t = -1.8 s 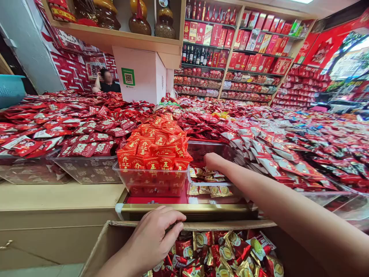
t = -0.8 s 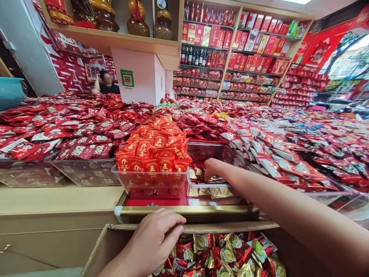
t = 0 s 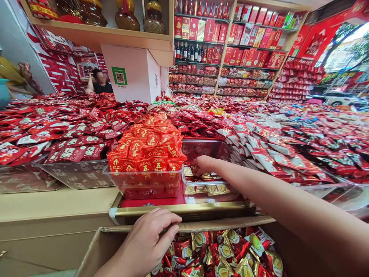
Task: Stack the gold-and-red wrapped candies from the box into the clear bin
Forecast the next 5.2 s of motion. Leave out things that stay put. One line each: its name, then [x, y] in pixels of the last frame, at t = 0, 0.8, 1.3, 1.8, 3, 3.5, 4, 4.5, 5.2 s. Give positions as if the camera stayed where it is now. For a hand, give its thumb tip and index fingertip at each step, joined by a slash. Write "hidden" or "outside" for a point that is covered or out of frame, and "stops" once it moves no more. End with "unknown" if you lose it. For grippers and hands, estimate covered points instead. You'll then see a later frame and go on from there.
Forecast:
gold-and-red wrapped candy: hidden hidden hidden [195, 274] [215, 166] hidden hidden hidden hidden
left hand: [177, 227]/[183, 224] [179, 225]/[184, 222] [182, 221]/[185, 213] [181, 226]/[186, 216] [172, 218]/[175, 205] [170, 218]/[174, 207] [171, 221]/[175, 214] [170, 219]/[175, 213] [169, 218]/[173, 210]
right hand: [199, 176]/[194, 169] outside/[180, 272] [199, 276]/outside [196, 275]/[191, 272] [223, 177]/[224, 177] [211, 179]/[210, 180] [212, 192]/[216, 187] unknown

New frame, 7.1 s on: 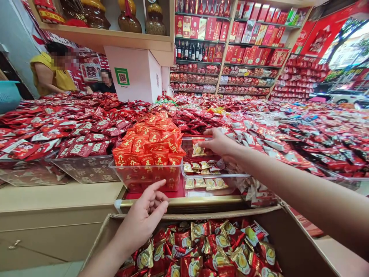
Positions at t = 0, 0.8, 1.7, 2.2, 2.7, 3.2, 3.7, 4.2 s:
gold-and-red wrapped candy: [199, 149] hidden hidden hidden hidden hidden [191, 207] [186, 204]
left hand: [165, 201]/[166, 183] [169, 209]/[175, 197] [170, 209]/[176, 199] [170, 207]/[175, 201] [170, 209]/[176, 199] [169, 207]/[174, 201] [189, 197]/[189, 185] [184, 191]/[181, 180]
right hand: [196, 144]/[201, 135] [186, 159]/[188, 157] [188, 166]/[187, 161] [188, 160]/[188, 159] [191, 174]/[183, 160] [188, 157]/[190, 155] [202, 237]/[206, 243] [191, 211]/[192, 189]

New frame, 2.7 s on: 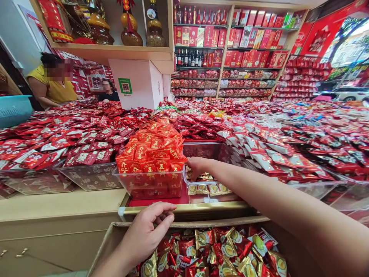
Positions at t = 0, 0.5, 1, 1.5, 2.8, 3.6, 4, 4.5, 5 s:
left hand: [173, 216]/[179, 206] [172, 215]/[177, 209] [191, 205]/[191, 191] [186, 198]/[184, 187] [179, 194]/[188, 190] [211, 207]/[209, 200] [206, 206]/[207, 199] [216, 190]/[215, 188] [204, 195]/[204, 194]
right hand: [194, 180]/[186, 165] [191, 162]/[192, 160] [206, 247]/[210, 253] [194, 219]/[194, 196] [200, 200]/[195, 190] [199, 200]/[195, 196] [199, 199]/[198, 198] unknown

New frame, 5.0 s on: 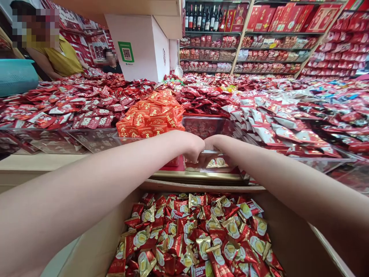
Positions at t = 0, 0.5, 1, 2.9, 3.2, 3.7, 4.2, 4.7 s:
left hand: [195, 162]/[196, 162] [159, 172]/[164, 167] [155, 174]/[160, 171] [157, 177]/[161, 176] [157, 176]/[162, 175] [157, 177]/[161, 176] [157, 176]/[162, 175] [195, 209]/[193, 181]

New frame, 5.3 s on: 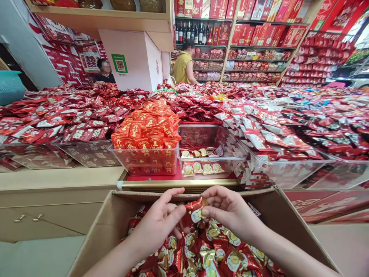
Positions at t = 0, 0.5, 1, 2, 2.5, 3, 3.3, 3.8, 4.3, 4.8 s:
gold-and-red wrapped candy: [194, 212] [184, 215] [193, 197] hidden hidden hidden hidden hidden hidden hidden
left hand: [185, 206]/[187, 196] [185, 216]/[183, 192] [165, 198]/[165, 178] [154, 190]/[158, 183] [154, 190]/[158, 183] [155, 189]/[158, 183] [156, 188]/[158, 181] [166, 201]/[172, 195] [185, 220]/[188, 213] [182, 212]/[184, 210]
right hand: [202, 213]/[201, 202] [198, 217]/[199, 209] [208, 199]/[213, 200] [206, 160]/[212, 162] [201, 144]/[202, 145] [194, 275]/[180, 234] [192, 237]/[187, 238] [197, 258]/[191, 230] [181, 244]/[185, 218] [183, 232]/[187, 218]

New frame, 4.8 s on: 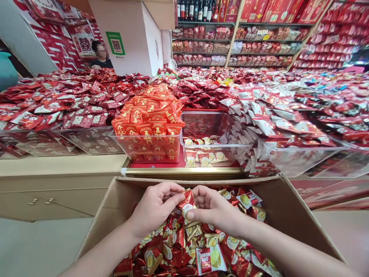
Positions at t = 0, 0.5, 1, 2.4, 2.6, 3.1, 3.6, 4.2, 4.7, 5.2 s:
gold-and-red wrapped candy: [187, 205] [213, 123] hidden hidden hidden hidden hidden hidden hidden hidden
gold-and-red wrapped candy: hidden hidden hidden hidden hidden [188, 212] [177, 212] [196, 213] [218, 124] hidden
gold-and-red wrapped candy: hidden hidden hidden hidden hidden [201, 216] [195, 206] [184, 197] [171, 178] [174, 181]
left hand: [185, 197]/[187, 194] [175, 190]/[181, 181] [179, 198]/[188, 194] [169, 234]/[177, 227] [173, 234]/[176, 227] [191, 220]/[193, 192] [189, 191]/[191, 191] [195, 206]/[193, 193] [168, 175]/[173, 170] [171, 179]/[174, 174]
right hand: [187, 214]/[190, 202] [212, 135]/[215, 126] [211, 154]/[214, 149] [194, 234]/[195, 224] [203, 250]/[198, 231] [200, 214]/[200, 220] [197, 195]/[200, 200] [198, 223]/[203, 210] [223, 126]/[215, 118] unknown

